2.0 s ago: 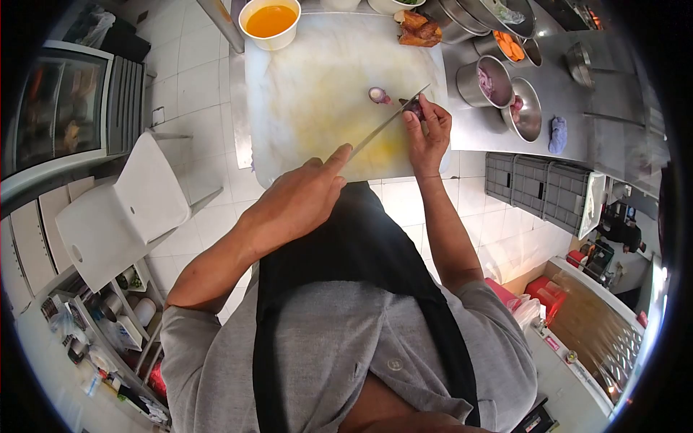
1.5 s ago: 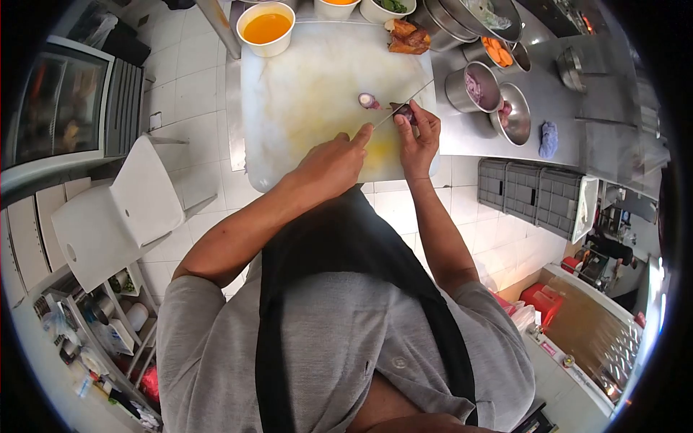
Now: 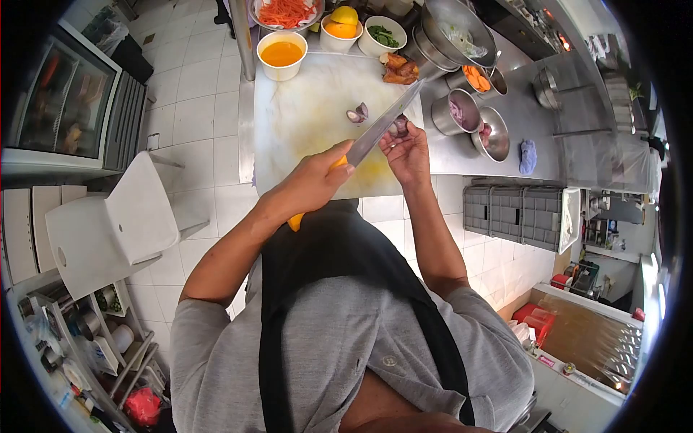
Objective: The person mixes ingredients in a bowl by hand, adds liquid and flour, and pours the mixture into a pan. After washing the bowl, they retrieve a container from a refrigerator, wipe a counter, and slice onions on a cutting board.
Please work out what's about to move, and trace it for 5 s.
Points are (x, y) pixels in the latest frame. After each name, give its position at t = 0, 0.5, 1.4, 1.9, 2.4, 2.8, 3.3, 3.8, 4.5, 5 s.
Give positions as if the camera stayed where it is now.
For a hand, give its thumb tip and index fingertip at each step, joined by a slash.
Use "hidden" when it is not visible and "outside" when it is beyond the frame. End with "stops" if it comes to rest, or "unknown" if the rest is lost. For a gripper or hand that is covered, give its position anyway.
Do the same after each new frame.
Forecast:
large knife with yellow handle: (362, 147) (345, 127) (360, 136) (346, 157) (360, 148) (364, 131) (351, 145) (358, 148) (357, 139) (347, 153)
red onion: (398, 127) (381, 96) stops
red onion: hidden hidden (434, 123) (391, 135) (392, 135) (401, 147) (392, 132) (393, 130) (409, 135) (398, 132)
left hand: (353, 168)/(355, 141) (329, 161)/(325, 137) (344, 161)/(344, 139) (322, 190)/(325, 163) (341, 174)/(344, 151) (352, 152)/(353, 132) (334, 171)/(336, 147) (338, 179)/(340, 154) (348, 158)/(347, 136) (334, 175)/(336, 150)
right hand: (412, 124)/(400, 121) (423, 115)/(437, 106) (435, 132)/(446, 112) (387, 141)/(398, 126) (389, 140)/(398, 125) (399, 157)/(405, 134) (384, 139)/(400, 117) (387, 136)/(397, 120) (408, 137)/(414, 129) (407, 129)/(399, 122)

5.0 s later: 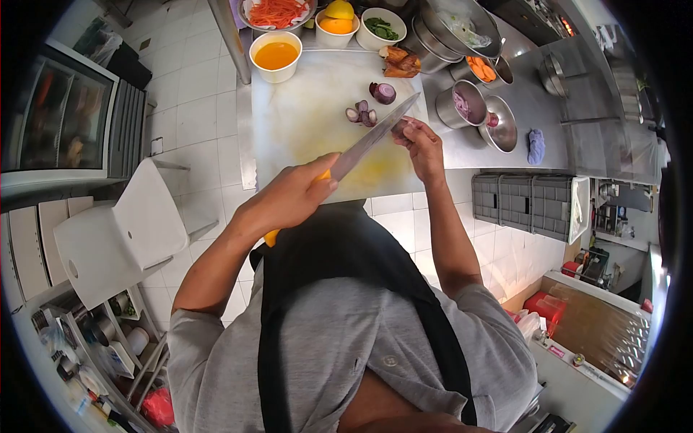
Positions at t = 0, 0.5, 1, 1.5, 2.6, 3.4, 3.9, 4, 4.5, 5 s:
large knife with yellow handle: (349, 159) (368, 135) (361, 159) (369, 139) (348, 156) (361, 134) (350, 151) (348, 153) (357, 151) (367, 139)
red onion: (402, 130) (402, 116) (400, 91) stops
red onion: hidden hidden hidden (504, 116) (399, 130) (408, 132) (400, 129) (399, 128) (401, 125) (413, 133)
left hand: (336, 183)/(337, 156) (357, 156)/(357, 127) (344, 184)/(348, 154) (356, 160)/(354, 140) (327, 186)/(331, 160) (345, 158)/(348, 136) (328, 185)/(331, 158) (328, 187)/(331, 160) (342, 180)/(343, 154) (354, 162)/(355, 139)
right hand: (410, 127)/(403, 119) (412, 113)/(407, 108) (500, 117)/(506, 112) (494, 117)/(503, 107) (397, 132)/(402, 119) (395, 142)/(404, 117) (398, 134)/(407, 118) (397, 134)/(405, 118) (396, 131)/(405, 116) (413, 136)/(421, 126)

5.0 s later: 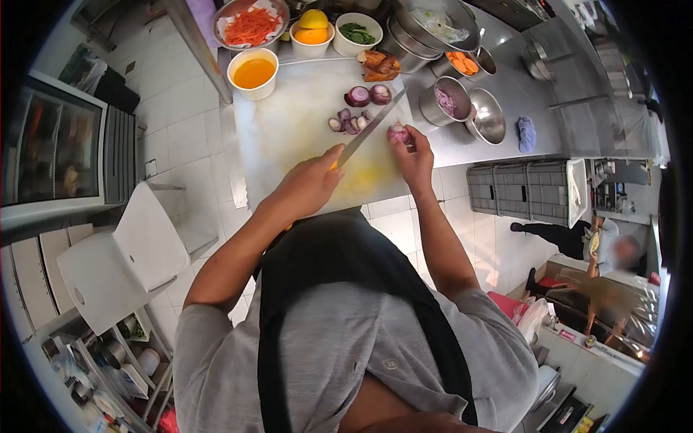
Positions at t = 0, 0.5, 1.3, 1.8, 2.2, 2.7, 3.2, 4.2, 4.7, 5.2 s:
large knife with yellow handle: (351, 148) (347, 168) (281, 128) (331, 164) (363, 158) (347, 154) (334, 160) (338, 174) (338, 179) (346, 168)
red onion: (398, 135) (402, 133) (332, 84) (325, 96) stops
red onion: hidden hidden hidden hidden (482, 112) (386, 134) (388, 139) (390, 144) (383, 142) (386, 141)
left hand: (340, 173)/(339, 149) (332, 193)/(335, 168) (276, 168)/(265, 138) (309, 203)/(306, 173) (345, 187)/(342, 166) (336, 183)/(332, 156) (319, 198)/(315, 171) (325, 209)/(323, 180) (324, 212)/(325, 185) (333, 195)/(333, 172)
right hand: (398, 139)/(405, 128) (411, 129)/(402, 125) (331, 93)/(339, 78) (479, 108)/(484, 97) (476, 112)/(477, 102) (383, 147)/(392, 123) (387, 147)/(394, 131) (385, 154)/(394, 132) (376, 152)/(387, 131) (380, 150)/(391, 130)

